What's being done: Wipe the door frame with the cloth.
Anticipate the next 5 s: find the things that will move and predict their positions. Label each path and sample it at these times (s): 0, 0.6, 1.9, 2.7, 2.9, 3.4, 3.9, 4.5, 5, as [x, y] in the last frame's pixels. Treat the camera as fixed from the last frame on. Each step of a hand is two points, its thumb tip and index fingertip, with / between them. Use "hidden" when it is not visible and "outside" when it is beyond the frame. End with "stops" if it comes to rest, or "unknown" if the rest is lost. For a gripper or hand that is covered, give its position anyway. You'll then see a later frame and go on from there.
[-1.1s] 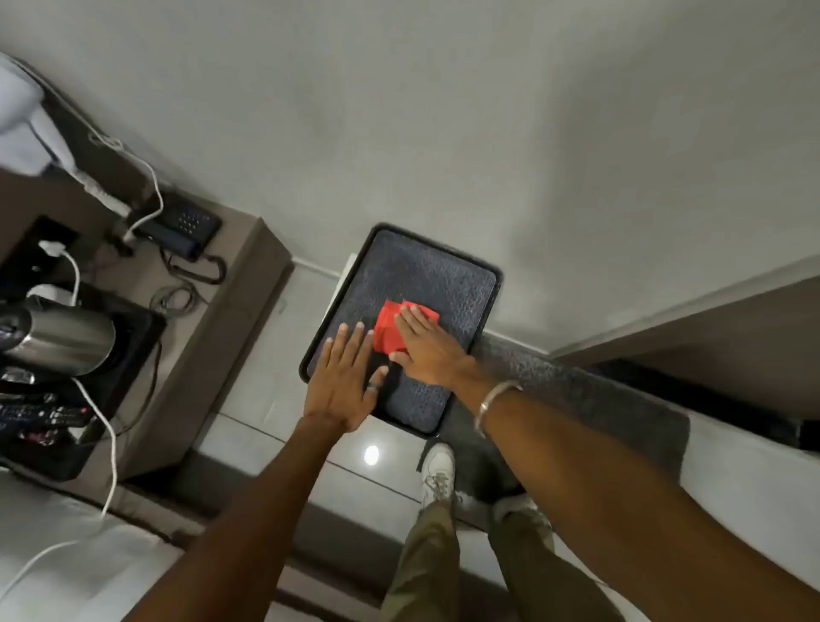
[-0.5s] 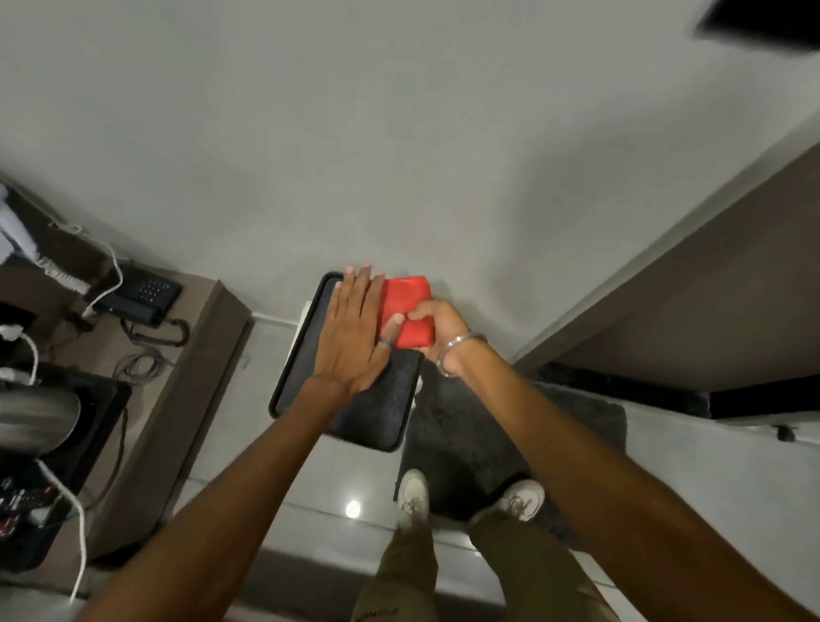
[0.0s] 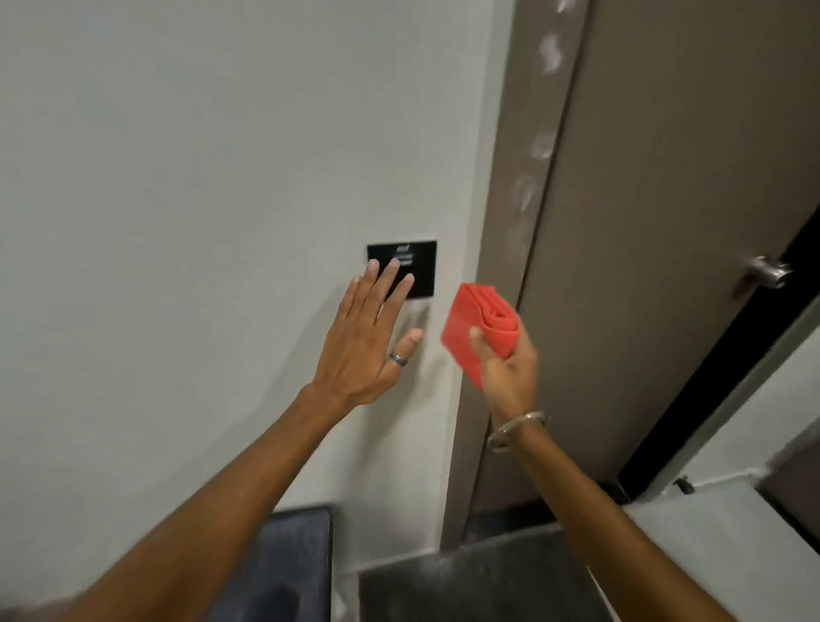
folded red cloth: [479, 331] [505, 258] [514, 206] [521, 187] outside [523, 172] outside outside outside
left hand: [418, 322]/[405, 270] [455, 121]/[444, 45] [459, 68]/outside [458, 68]/outside [456, 72]/outside [456, 60]/outside outside outside outside
right hand: [475, 330]/[495, 292] [472, 277]/[494, 228] [476, 220]/[499, 172] [496, 190]/[514, 141] outside [485, 184]/[515, 119] outside outside outside

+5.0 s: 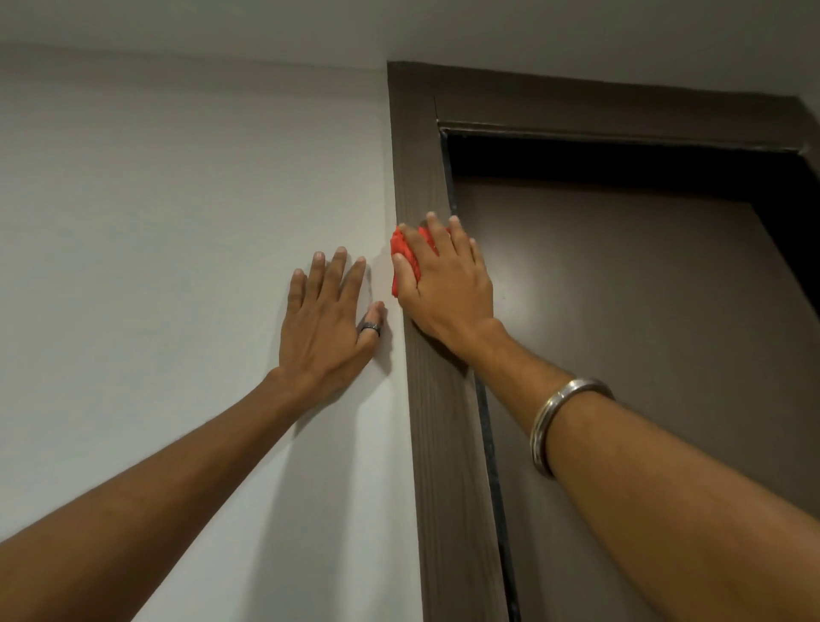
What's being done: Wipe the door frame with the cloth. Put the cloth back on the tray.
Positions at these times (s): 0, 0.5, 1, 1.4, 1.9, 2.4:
folded red cloth: [420, 259] [411, 192] [438, 428] outside hidden hidden
left hand: [377, 306]/[355, 252] [382, 298]/[361, 248] [382, 528]/[359, 445] outside unknown
right hand: [401, 256]/[411, 222] [393, 193]/[408, 165] [408, 453]/[430, 390] outside unknown

